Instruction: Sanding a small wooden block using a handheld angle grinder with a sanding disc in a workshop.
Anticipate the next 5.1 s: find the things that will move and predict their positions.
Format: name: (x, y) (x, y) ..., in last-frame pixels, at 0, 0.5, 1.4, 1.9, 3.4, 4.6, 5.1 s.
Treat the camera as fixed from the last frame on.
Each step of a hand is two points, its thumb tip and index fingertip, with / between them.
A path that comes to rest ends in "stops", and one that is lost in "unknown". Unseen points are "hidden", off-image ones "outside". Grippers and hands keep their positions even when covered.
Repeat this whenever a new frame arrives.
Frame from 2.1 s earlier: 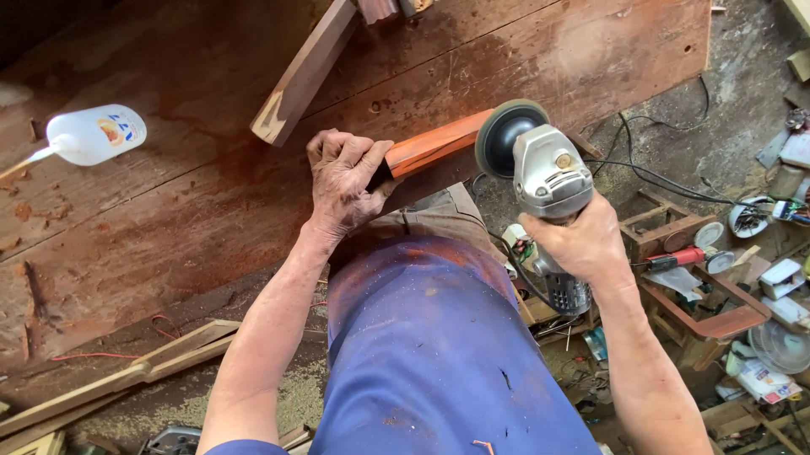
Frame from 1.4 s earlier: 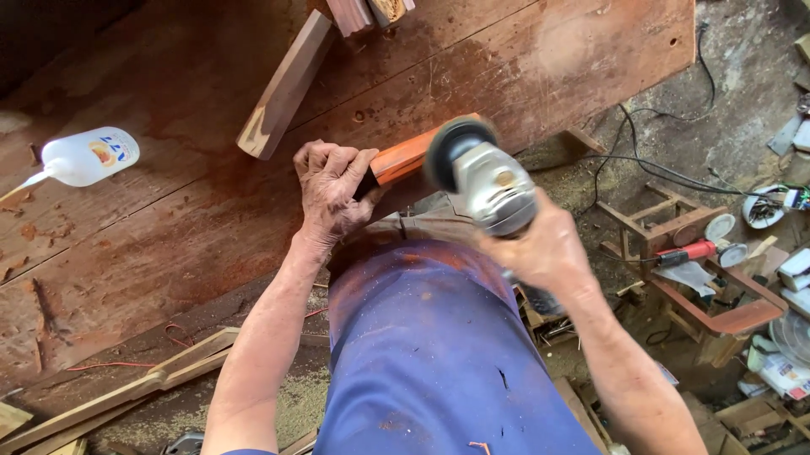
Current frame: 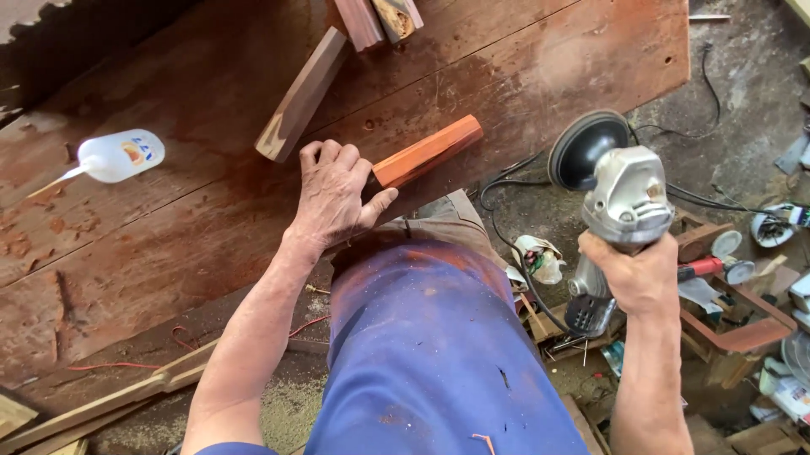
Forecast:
orange octagonal wooden block with dark end: (418, 155) (434, 162) (435, 262) (440, 161) (443, 157) (465, 162) (469, 160)
silver angle grinder with sanding disc: (623, 217) (623, 241) (651, 257) (652, 260) (644, 268) (645, 274) (642, 274)
left hand: (396, 191)/(358, 186) (420, 195)/(408, 158) (481, 276)/(466, 248) (463, 169)/(456, 127) (457, 173)/(438, 120) (473, 177)/(459, 109) (469, 175)/(464, 104)
right hand: (580, 237)/(597, 213) (583, 256)/(602, 240) (606, 266)/(623, 255) (607, 270)/(624, 258) (601, 276)/(618, 263) (593, 283)/(610, 276) (592, 281)/(609, 274)

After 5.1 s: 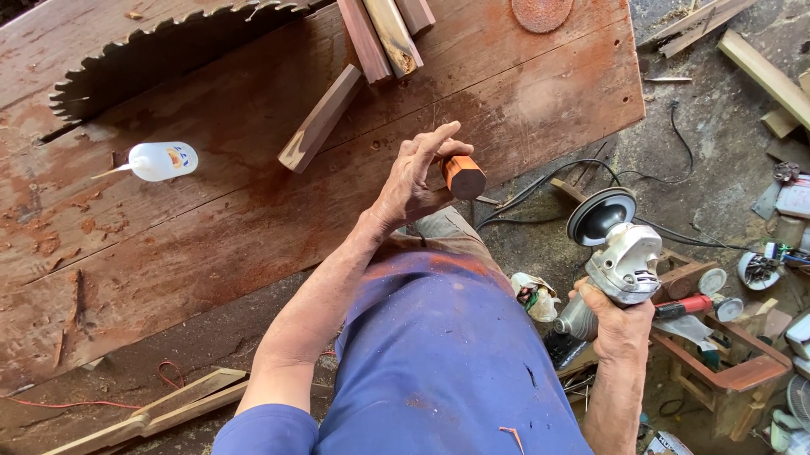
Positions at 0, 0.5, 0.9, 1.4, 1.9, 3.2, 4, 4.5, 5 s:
orange octagonal wooden block with dark end: (461, 172) (420, 161) (396, 169) (401, 170) (405, 163) (401, 165) (408, 169) (402, 169) (399, 165)
silver angle grinder with sanding disc: (618, 278) (616, 275) (604, 267) (525, 237) (435, 224) (447, 216) (500, 187) (475, 197) (445, 208)
left hand: (462, 187)/(457, 123) (429, 179)/(428, 145) (388, 200)/(367, 148) (376, 199)/(364, 174) stops
right hand: (574, 286)/(589, 279) (573, 284)/(588, 279) (559, 282)/(577, 269) (495, 265)/(520, 235) (417, 258)/(453, 232) (435, 250)/(471, 228) (476, 218)/(516, 200) (460, 232)/(491, 211) (431, 239)/(468, 214)

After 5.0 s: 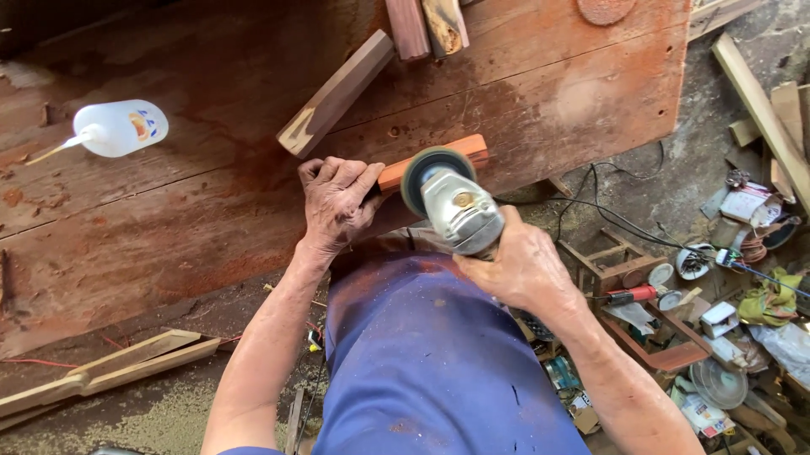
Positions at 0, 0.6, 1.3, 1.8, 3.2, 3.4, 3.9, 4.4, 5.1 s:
orange octagonal wooden block with dark end: (415, 162) (422, 167) (441, 188) (456, 167) (453, 165) (455, 167) (451, 166) (449, 169) (466, 159)
silver angle grinder with sanding disc: (468, 222) (519, 211) (623, 258) (576, 256) (501, 239) (551, 229) (499, 229) (505, 230) (469, 236)
left hand: (383, 190)/(382, 169) (382, 189)/(381, 169) (436, 141)/(460, 143) (416, 194)/(420, 153) (420, 191)/(423, 159) (422, 190)/(424, 161) (422, 187)/(428, 158) (419, 190)/(424, 161) (427, 186)/(426, 164)
right hand: (452, 259)/(489, 230) (496, 249)/(529, 228) (588, 276)/(603, 262) (540, 283)/(567, 257) (476, 265)/(502, 253) (523, 247)/(548, 236) (481, 263)/(507, 246) (483, 258)/(511, 241) (455, 265)/(484, 244)

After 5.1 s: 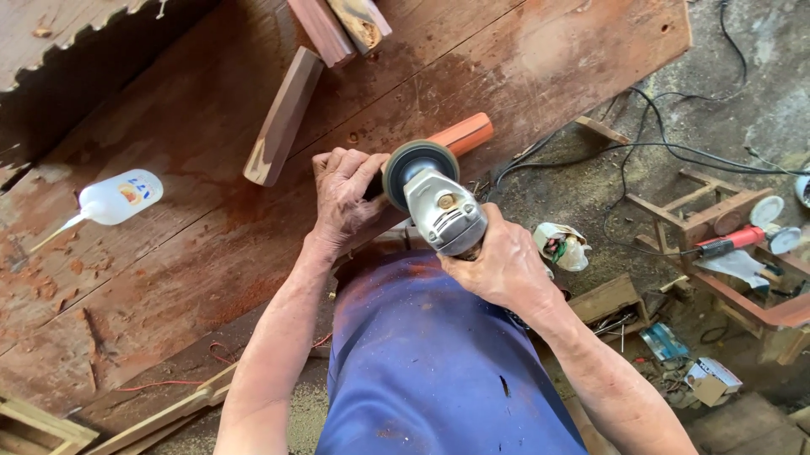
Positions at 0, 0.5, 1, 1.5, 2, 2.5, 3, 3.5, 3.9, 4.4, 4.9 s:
silver angle grinder with sanding disc: (452, 222) (470, 216) (503, 203) (592, 183) (579, 214) (446, 219) (590, 180) (546, 199) (470, 214) (461, 212) (454, 216)
left hand: (399, 181)/(389, 160) (397, 183)/(390, 158) (402, 185)/(388, 156) (401, 194)/(385, 158) (399, 200)/(360, 174) (393, 188)/(388, 160) (403, 186)/(378, 156) (402, 188)/(380, 149) (397, 183)/(383, 153) stops
right hand: (439, 257)/(473, 227) (456, 255)/(490, 225) (474, 237)/(512, 217) (552, 223)/(573, 197) (540, 252)/(565, 222) (433, 257)/(470, 222) (550, 219)/(576, 185) (515, 242)/(540, 207) (452, 255)/(488, 222) (452, 250)/(484, 218) (442, 256)/(476, 221)

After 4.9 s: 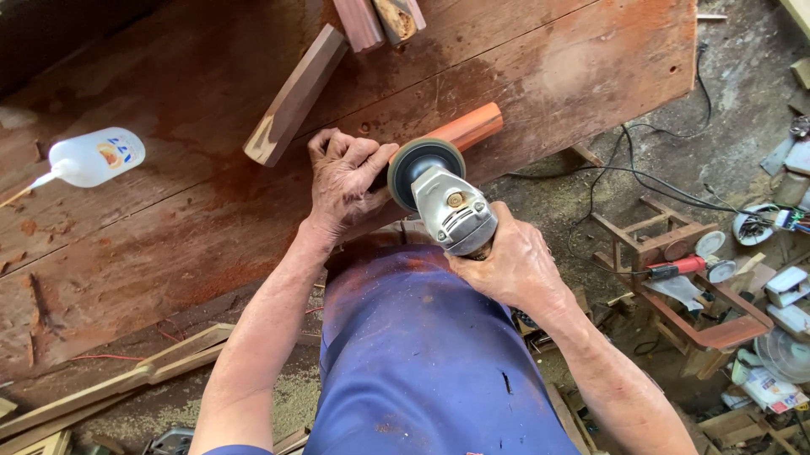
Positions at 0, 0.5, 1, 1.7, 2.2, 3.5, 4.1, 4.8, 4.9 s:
silver angle grinder with sanding disc: (459, 222) (474, 215) (494, 200) (533, 173) (540, 193) (483, 190) (475, 214) (562, 180) (590, 187)
right hand: (444, 260)/(479, 229) (455, 255)/(492, 224) (472, 235)/(506, 207) (499, 210)/(534, 179) (508, 234)/(536, 210) (456, 225)/(493, 198) (456, 251)/(491, 224) (522, 230)/(546, 204) (555, 222)/(569, 204)

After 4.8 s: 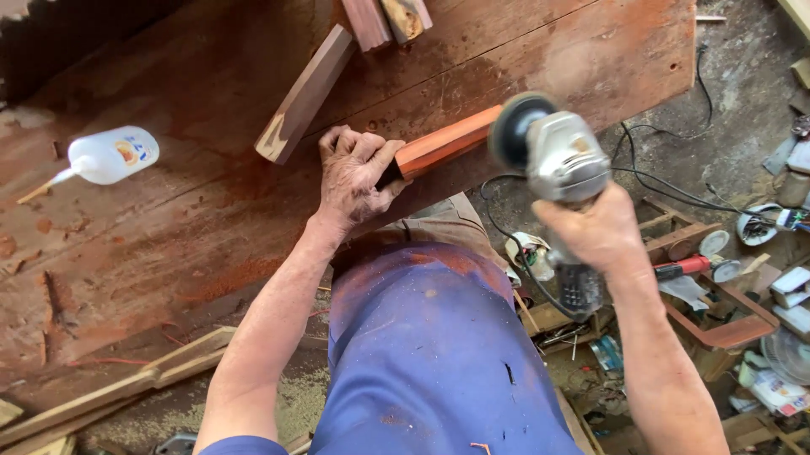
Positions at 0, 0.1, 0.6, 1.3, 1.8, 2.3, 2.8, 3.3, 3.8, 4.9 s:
orange octagonal wooden block with dark end: (439, 145) (441, 150) (435, 147) (434, 137) (440, 129) (429, 138) (439, 133) (435, 135) (439, 127) (439, 129)
silver angle grinder with sanding disc: (567, 174) (594, 181) (609, 217) (591, 218) (475, 208) (498, 194) (451, 220) (512, 189) (473, 206) (461, 211)
left hand: (405, 180)/(401, 145) (414, 188)/(397, 153) (416, 191)/(366, 168) (407, 180)/(389, 136) (400, 168)/(395, 141) (400, 166)/(393, 140) (393, 160)/(393, 141) (401, 168)/(395, 139) (399, 169)/(396, 139) (401, 159)/(398, 140)
right hand: (528, 224)/(551, 199) (560, 216)/(574, 199) (569, 238)/(586, 224) (550, 247)/(576, 223) (456, 248)/(493, 217) (477, 228)/(509, 203) (444, 259)/(470, 221) (491, 228)/(523, 200) (465, 240)/(493, 209) (454, 247)/(482, 212)

